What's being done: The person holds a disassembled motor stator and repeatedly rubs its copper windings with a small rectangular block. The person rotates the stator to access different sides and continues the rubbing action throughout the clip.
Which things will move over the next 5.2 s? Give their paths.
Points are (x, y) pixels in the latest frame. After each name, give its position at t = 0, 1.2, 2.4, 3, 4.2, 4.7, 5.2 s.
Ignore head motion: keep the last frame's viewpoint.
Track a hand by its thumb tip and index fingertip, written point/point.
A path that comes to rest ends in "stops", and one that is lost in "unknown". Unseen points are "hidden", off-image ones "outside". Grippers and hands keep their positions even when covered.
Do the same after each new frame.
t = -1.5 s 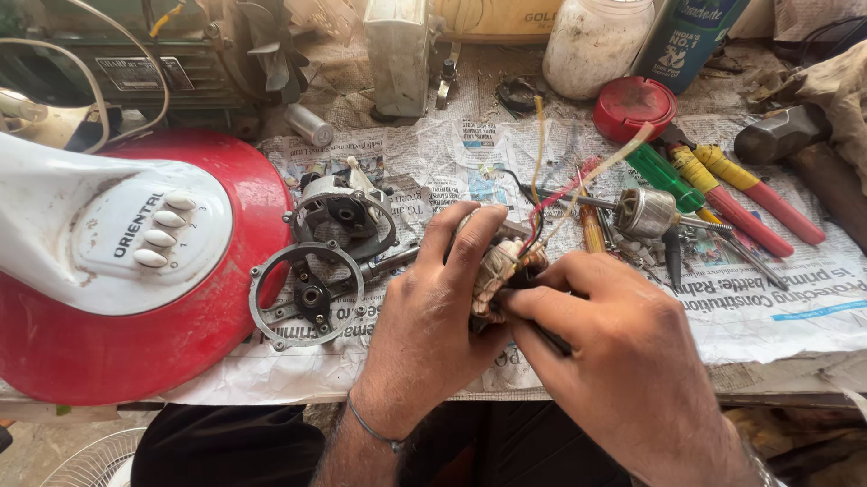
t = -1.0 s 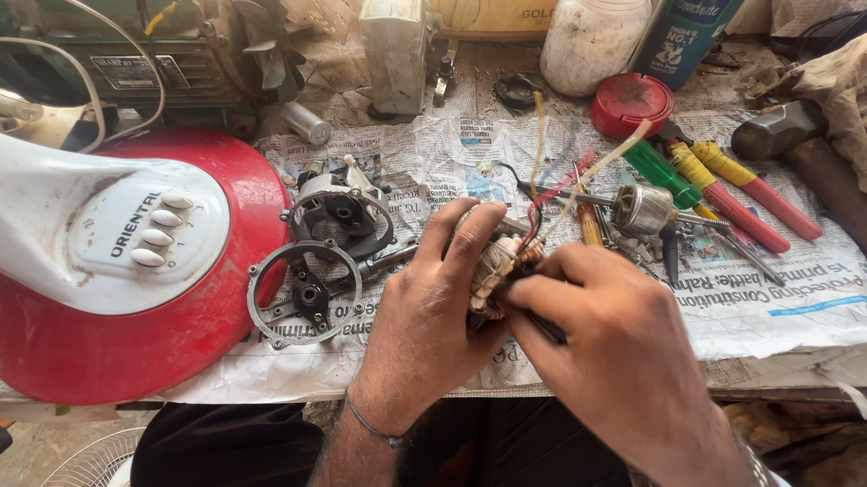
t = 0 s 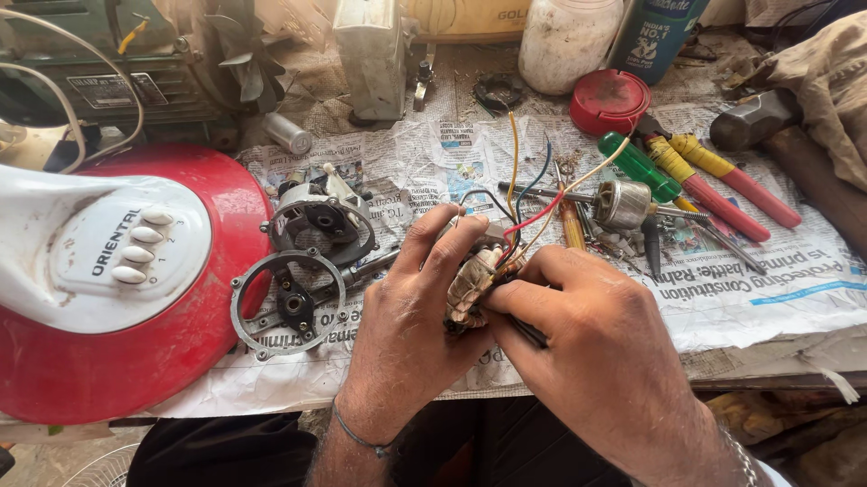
right hand: (498, 326)/(499, 304) (483, 312)/(483, 284) (503, 327)/(504, 308) (504, 333)/(505, 310) (495, 321)/(495, 298) (505, 326)/(505, 304) (500, 328)/(497, 306)

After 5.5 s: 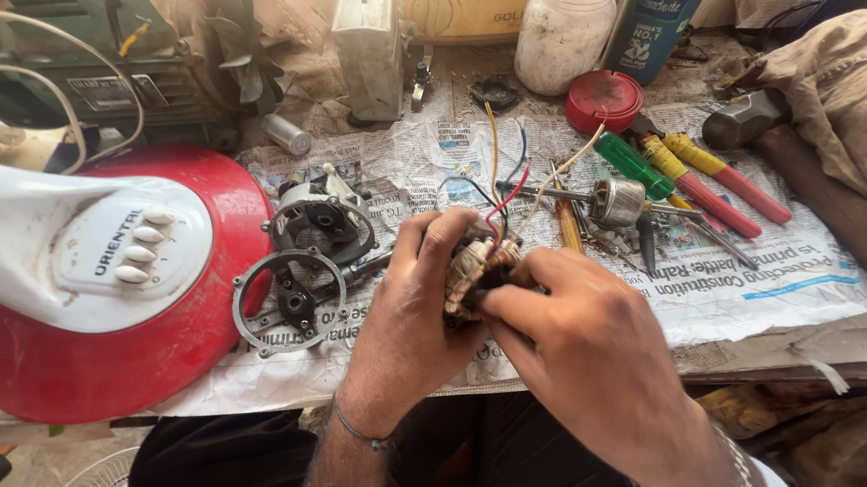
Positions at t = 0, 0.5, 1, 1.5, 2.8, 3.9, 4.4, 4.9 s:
dark rectangular sanding block: (515, 325) (515, 328) (500, 305) (496, 298) (502, 305) (488, 312) (495, 312) (503, 310)
right hand: (498, 328)/(496, 309) (496, 335)/(493, 310) (486, 325)/(486, 301) (491, 326)/(489, 305) (496, 330)/(491, 308) (476, 323)/(480, 306) (483, 327)/(483, 306) (486, 317)/(486, 299)

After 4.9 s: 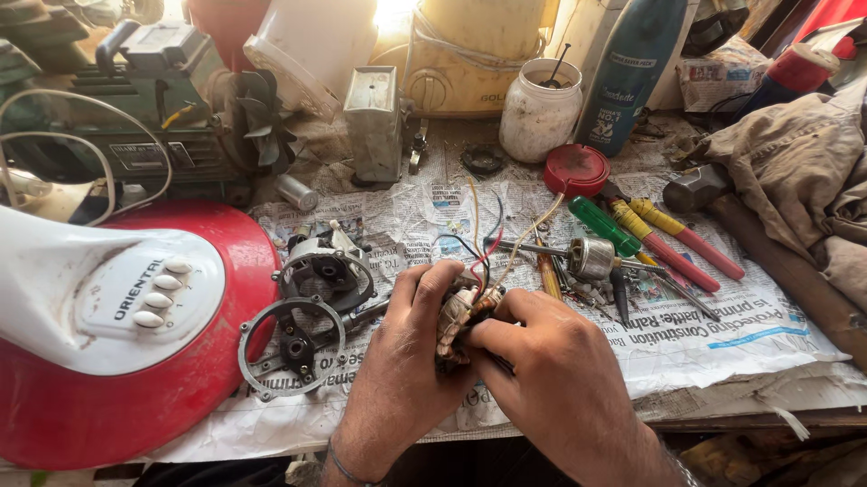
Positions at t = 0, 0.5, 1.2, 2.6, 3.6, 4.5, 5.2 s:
motor stator with colored wires: (462, 317) (464, 319) (464, 320) (477, 306) (470, 332) stops
dark rectangular sanding block: (493, 356) (498, 358) (499, 363) (541, 318) (516, 371) (503, 382) (499, 363)
left hand: (478, 359)/(455, 264) (479, 360)/(460, 264) (479, 358)/(460, 264) (505, 351)/(466, 245) (486, 379)/(467, 272) (483, 375)/(453, 277) (482, 380)/(451, 275)
right hand: (477, 362)/(477, 344) (481, 363)/(478, 340) (483, 369)/(479, 341) (503, 327)/(505, 309) (544, 424)/(513, 383) (529, 437)/(501, 377) (522, 412)/(511, 369)

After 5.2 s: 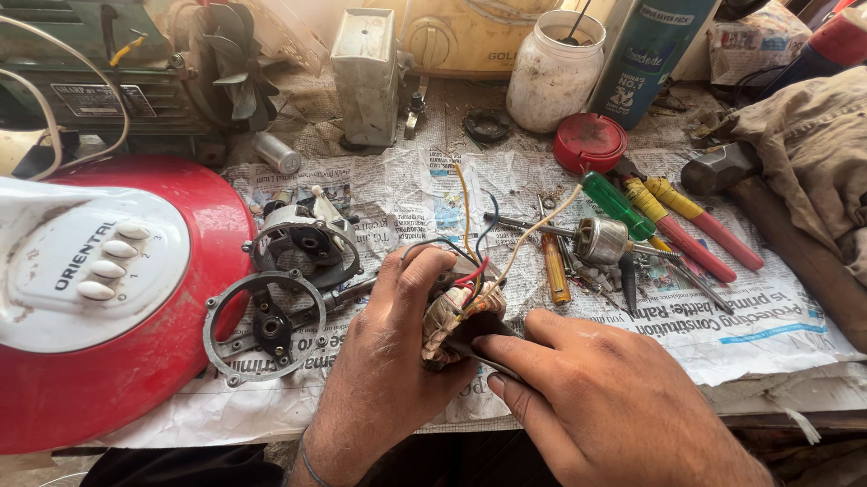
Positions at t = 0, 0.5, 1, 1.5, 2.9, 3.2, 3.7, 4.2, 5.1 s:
motor stator with colored wires: (457, 317) (472, 298) (475, 291) (466, 291) (459, 311) stops
dark rectangular sanding block: (490, 346) (516, 329) (542, 320) (527, 321) (489, 338) (482, 325) (485, 342) (484, 326) (487, 327)
left hand: (472, 364)/(445, 253) (488, 353)/(457, 225) (509, 351)/(468, 215) (491, 352)/(456, 221) (472, 369)/(446, 246) (476, 359)/(445, 242) (464, 350)/(444, 241) (478, 349)/(445, 239) (480, 353)/(446, 241)
right hand: (512, 398)/(502, 352) (545, 379)/(522, 335) (600, 368)/(592, 286) (577, 374)/(582, 317) (481, 379)/(479, 342) (495, 368)/(479, 339) (468, 361)/(473, 332) (474, 347)/(475, 327) (475, 340)/(483, 338)

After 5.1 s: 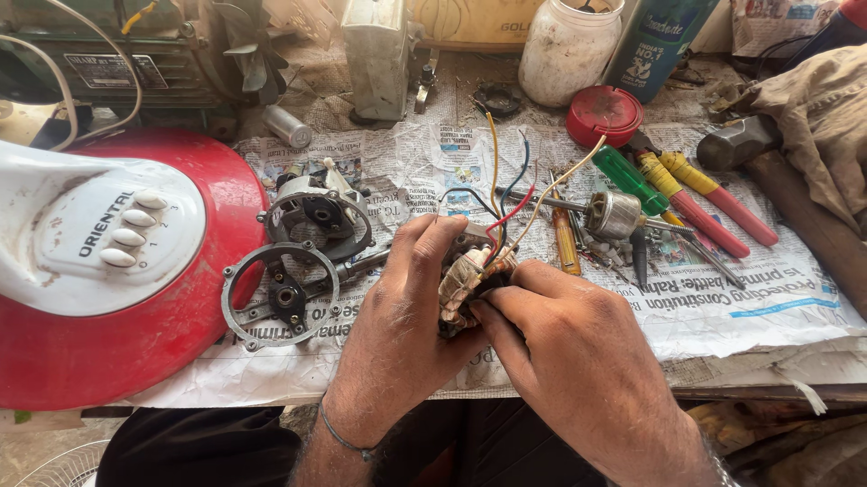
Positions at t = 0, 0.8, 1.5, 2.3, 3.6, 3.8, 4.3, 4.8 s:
dark rectangular sanding block: (496, 303) (494, 305) (528, 313) (527, 309) (505, 288) (503, 291) (500, 295) (495, 322)
right hand: (483, 316)/(491, 313) (478, 325)/(488, 313) (499, 327)/(517, 284) (501, 314)/(506, 280) (503, 338)/(479, 312) (508, 339)/(475, 317) (495, 340)/(471, 312) (482, 343)/(478, 311)

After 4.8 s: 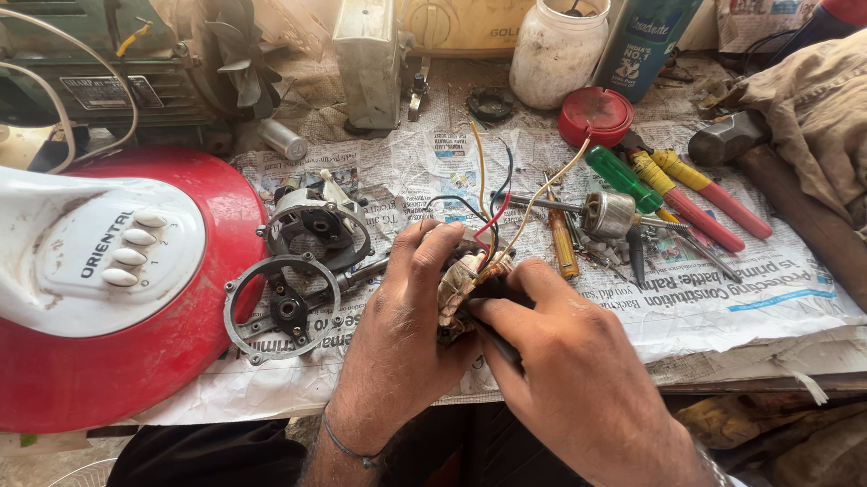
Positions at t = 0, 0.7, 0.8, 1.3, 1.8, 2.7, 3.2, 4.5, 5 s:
dark rectangular sanding block: (497, 325) (493, 302) (494, 303) (494, 305) (498, 302) (503, 307) (497, 310) (506, 307) (500, 311)
right hand: (484, 347)/(479, 315) (496, 353)/(478, 321) (497, 355)/(473, 312) (504, 353)/(474, 312) (507, 349)/(484, 318) (485, 338)/(477, 310) (507, 356)/(453, 313) (515, 356)/(474, 314) (516, 363)/(468, 321)

